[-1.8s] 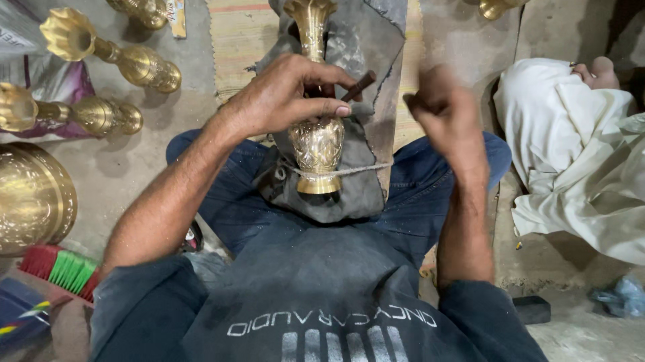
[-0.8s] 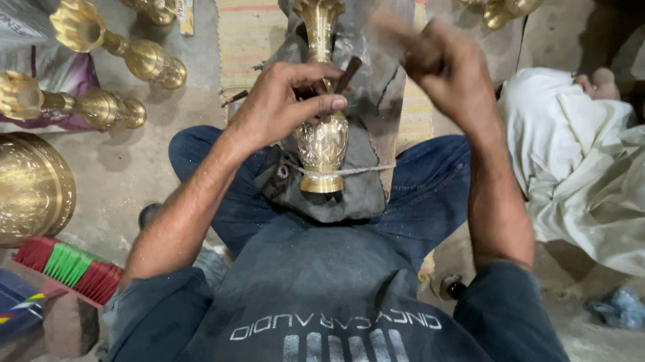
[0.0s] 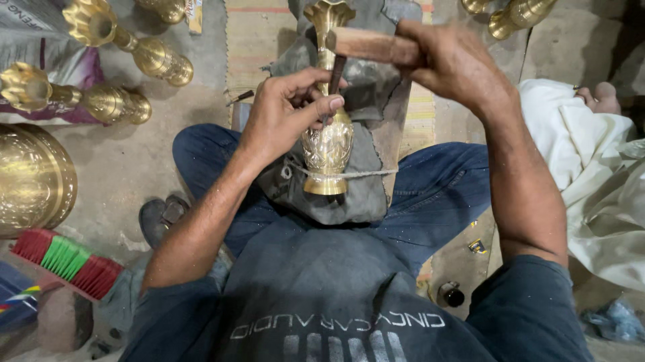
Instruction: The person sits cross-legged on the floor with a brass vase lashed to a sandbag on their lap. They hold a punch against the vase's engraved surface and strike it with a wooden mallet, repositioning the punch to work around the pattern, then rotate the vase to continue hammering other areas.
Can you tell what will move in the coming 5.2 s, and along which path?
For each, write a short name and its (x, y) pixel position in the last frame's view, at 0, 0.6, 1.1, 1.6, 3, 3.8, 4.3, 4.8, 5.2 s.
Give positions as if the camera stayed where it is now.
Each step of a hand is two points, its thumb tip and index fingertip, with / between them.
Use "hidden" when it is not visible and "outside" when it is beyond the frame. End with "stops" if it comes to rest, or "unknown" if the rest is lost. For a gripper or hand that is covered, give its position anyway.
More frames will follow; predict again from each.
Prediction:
dark metal punch: (335, 83) (332, 84) (330, 87) (328, 86) (325, 89) (320, 100) (312, 104) (315, 106) (316, 108)
wooden mallet stick: (393, 49) (416, 29) (392, 44) (387, 40) (386, 21) (381, 49) (379, 44) (393, 47) (387, 51)
left hand: (337, 102)/(343, 82) (338, 103)/(341, 81) (336, 103)/(338, 80) (332, 105)/(336, 84) (328, 108)/(332, 89) (326, 114)/(328, 92) (322, 119)/(319, 98) stops
right hand: (401, 61)/(417, 47) (395, 64)/(407, 48) (400, 59)/(407, 34) (399, 54)/(408, 31) (391, 46)/(398, 19) (390, 53)/(400, 32) (387, 59)/(399, 22) (394, 57)/(404, 30) (399, 56)/(410, 31)

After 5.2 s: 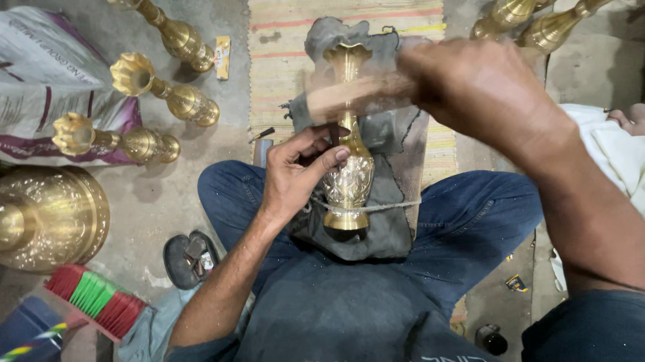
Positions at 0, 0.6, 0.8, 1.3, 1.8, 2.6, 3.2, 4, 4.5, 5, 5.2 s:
dark metal punch: (335, 142) (335, 146) (336, 147) (336, 148) (338, 153) (342, 153) (342, 164) (312, 148) (321, 146) (292, 144) (290, 98)
wooden mallet stick: (403, 85) (414, 68) (410, 72) (422, 68) (414, 107) (417, 102) (423, 115) (371, 64) (350, 56) (367, 72) (360, 129)
left hand: (341, 154)/(340, 132) (342, 163)/(341, 143) (342, 164)/(338, 145) (341, 164)/(340, 147) (343, 168)/(344, 146) (342, 172)/(344, 150) (343, 177)/(347, 154) (324, 155)/(315, 136) (332, 155)/(322, 134) (301, 142)/(298, 138) (301, 103)/(292, 87)
right hand: (414, 90)/(425, 66) (408, 103)/(419, 73) (411, 101)/(430, 72) (413, 102)/(417, 78) (418, 110)/(431, 82) (414, 118)/(431, 87) (424, 117)/(431, 95) (378, 69)/(373, 51) (365, 63)/(361, 45) (372, 115)/(376, 71) (362, 174)/(374, 115)

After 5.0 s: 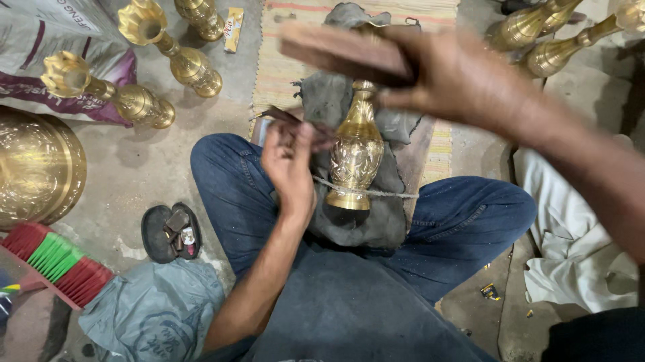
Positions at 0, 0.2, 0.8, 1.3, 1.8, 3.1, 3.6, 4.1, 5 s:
dark metal punch: (297, 125) (301, 78) (302, 114) (337, 125) (335, 119) (318, 135) (322, 140) (322, 142) (320, 148)
wooden mallet stick: (383, 62) (366, 121) (388, 105) (406, 49) (413, 57) hidden hidden (400, 91) (401, 108)
left hand: (307, 123)/(303, 120) (312, 84)/(304, 67) (319, 120)/(309, 103) (349, 137)/(338, 115) (347, 135)/(334, 110) (334, 146)/(316, 139) (336, 148)/(316, 141) (337, 149)/(317, 149) (334, 154)/(315, 149)
right hand: (383, 105)/(392, 63) (362, 165)/(380, 110) (379, 139)/(391, 102) (414, 62)/(407, 26) (432, 49)/(437, 38) unknown

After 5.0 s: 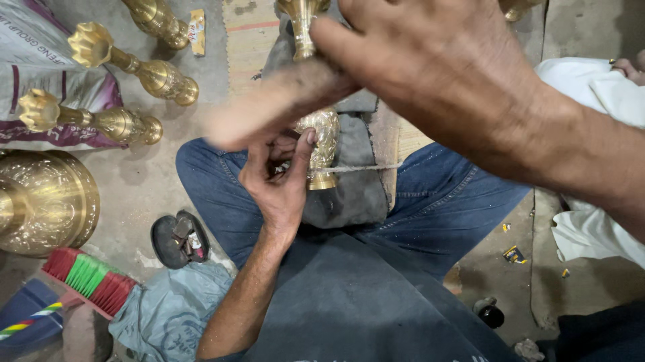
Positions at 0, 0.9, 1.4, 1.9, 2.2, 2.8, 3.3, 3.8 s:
dark metal punch: (292, 135) (296, 141) (298, 144) (260, 135) (261, 136) (303, 115) (308, 116) (309, 107)
wooden mallet stick: (343, 75) (372, 82) (370, 87) (363, 83) (336, 92) (353, 47) (371, 25) (384, 13)
left hand: (308, 137)/(288, 136) (312, 141)/(291, 135) (310, 148)/(292, 140) (281, 136)/(263, 134) (273, 130)/(257, 127) (313, 126)/(302, 107) (319, 128)/(306, 109) (321, 123)/(306, 102)
right hand: (372, 49)/(365, 36) (391, 71)/(402, 56) (403, 75)/(418, 68) (356, 110)/(364, 60) (329, 140)/(333, 81) (359, 70)/(355, 28) (384, 39)/outside (394, 32)/(412, 15)

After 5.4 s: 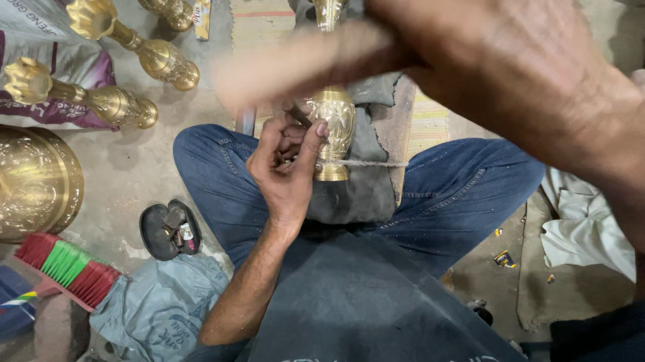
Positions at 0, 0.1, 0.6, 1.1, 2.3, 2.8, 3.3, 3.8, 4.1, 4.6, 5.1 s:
dark metal punch: (302, 119) (308, 126) (310, 124) (311, 124) (311, 134) (289, 93) (265, 50) (272, 55) (292, 77) (318, 71) (287, 61)
wooden mallet stick: hidden (392, 59) (400, 58) (398, 62) (399, 90) (429, 88) (347, 90) (341, 78) (352, 81) (415, 79) (399, 42)
left hand: (319, 128)/(304, 127) (321, 131)/(304, 127) (324, 132)/(307, 121) (326, 136)/(311, 118) (324, 144)/(307, 131) (324, 152)/(310, 144) (260, 49)/(254, 36) (276, 47)/(270, 37) (305, 85)/(295, 64) (329, 86)/(319, 60) (307, 71)/(296, 55)

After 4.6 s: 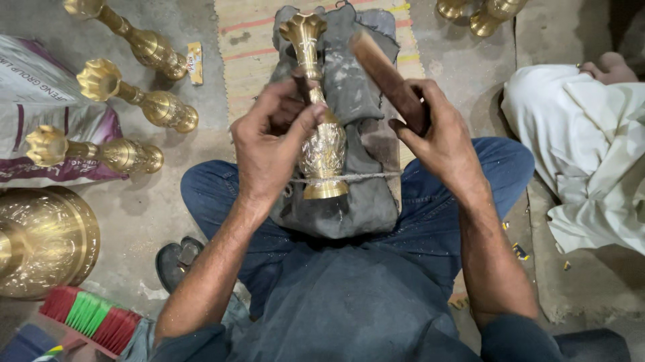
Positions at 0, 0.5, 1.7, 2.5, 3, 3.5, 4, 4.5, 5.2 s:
dark metal punch: (306, 99) (278, 93) (289, 113) (299, 104) (306, 101) (312, 98) (315, 99) stops
wooden mallet stick: (398, 93) (378, 61) (312, 13) (330, 17) (355, 30) (362, 20) (384, 10) (379, 31) (381, 52)
left hand: (319, 110)/(306, 88) (297, 100)/(285, 87) (307, 114)/(292, 120) (315, 112)/(302, 105) (319, 109)/(308, 101) (324, 109)/(313, 96) (326, 111)/(314, 96) stops
right hand: (392, 124)/(407, 86) (383, 85)/(384, 50) (325, 3)/outside (347, 18)/outside (373, 36)/(375, 19) (380, 37)/(381, 18) (383, 50)/(382, 32) (387, 54)/(394, 26) (392, 62)/(394, 43)

